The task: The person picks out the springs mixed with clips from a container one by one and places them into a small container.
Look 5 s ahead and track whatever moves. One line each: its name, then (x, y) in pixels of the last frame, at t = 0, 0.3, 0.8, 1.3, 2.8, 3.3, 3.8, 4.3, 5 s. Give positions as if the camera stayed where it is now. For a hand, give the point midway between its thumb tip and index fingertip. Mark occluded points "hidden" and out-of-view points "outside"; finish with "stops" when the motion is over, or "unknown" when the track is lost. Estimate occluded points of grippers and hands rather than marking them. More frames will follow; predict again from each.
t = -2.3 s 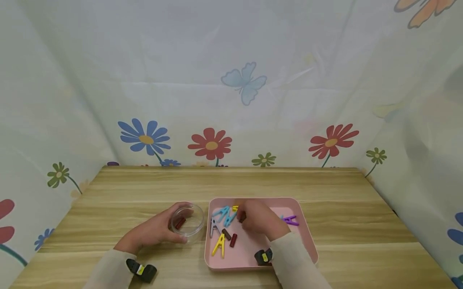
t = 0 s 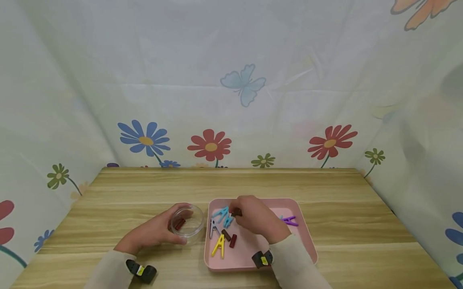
dark brown spring: (237, 212) (233, 212) (229, 211) (226, 211) (209, 219) (207, 219) (204, 219) (202, 220) (199, 221)
right hand: (228, 214) (224, 214) (220, 211) (216, 212) (200, 218) (198, 218) (196, 219) (195, 219) (193, 220)

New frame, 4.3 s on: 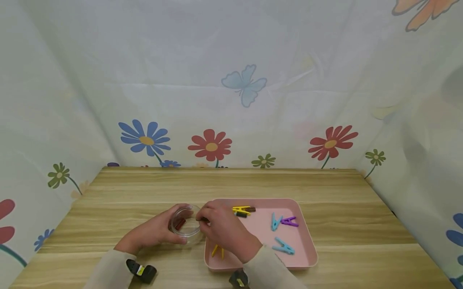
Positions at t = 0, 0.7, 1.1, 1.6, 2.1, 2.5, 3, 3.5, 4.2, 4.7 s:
dark brown spring: (203, 220) (199, 220) (199, 221) (183, 229) hidden hidden hidden hidden hidden hidden
right hand: (195, 219) (193, 220) (192, 220) (193, 220) (193, 220) (194, 220) (196, 219) (202, 213) (212, 203) (221, 198)

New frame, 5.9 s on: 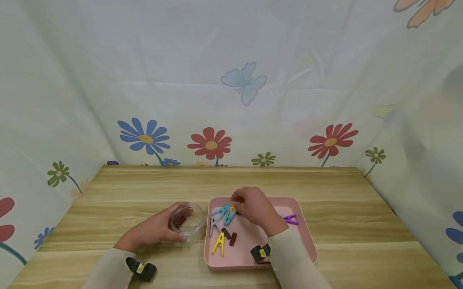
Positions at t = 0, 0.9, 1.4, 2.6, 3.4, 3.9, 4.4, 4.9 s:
right hand: (228, 201) (231, 209) (232, 212) (235, 219) (234, 217) (233, 214) (231, 211) (226, 210)

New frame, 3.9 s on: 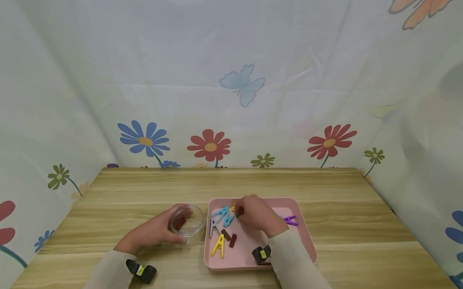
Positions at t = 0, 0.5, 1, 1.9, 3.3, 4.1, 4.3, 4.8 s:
black spring: (239, 211) (238, 210) (234, 209) (226, 208) (214, 214) (207, 215) (205, 215) (202, 215)
right hand: (233, 215) (231, 212) (226, 211) (217, 210) (204, 213) (198, 215) (196, 216) (192, 215)

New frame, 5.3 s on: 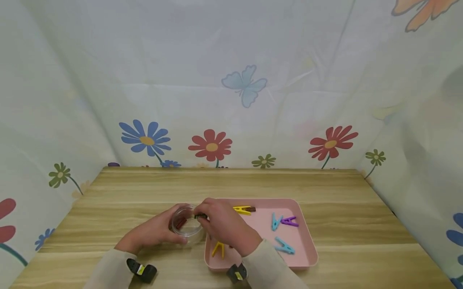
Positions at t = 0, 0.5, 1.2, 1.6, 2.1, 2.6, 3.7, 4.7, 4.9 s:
black spring: (201, 216) (197, 220) (195, 221) (195, 222) (194, 222) (186, 233) stops
right hand: (191, 216) (189, 219) (187, 221) (187, 222) (188, 222) (189, 221) (191, 220) (201, 211) (204, 212)

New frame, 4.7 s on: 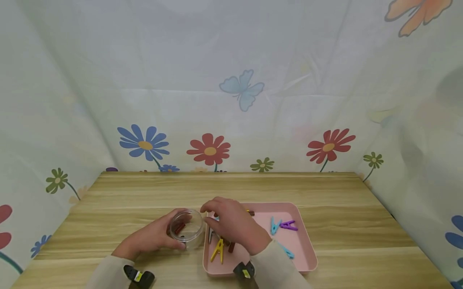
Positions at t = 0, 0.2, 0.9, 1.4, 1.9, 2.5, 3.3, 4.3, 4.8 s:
right hand: (199, 215) (202, 216) (208, 218) (213, 217) (218, 217) (223, 216) (226, 215) (235, 211) (239, 208)

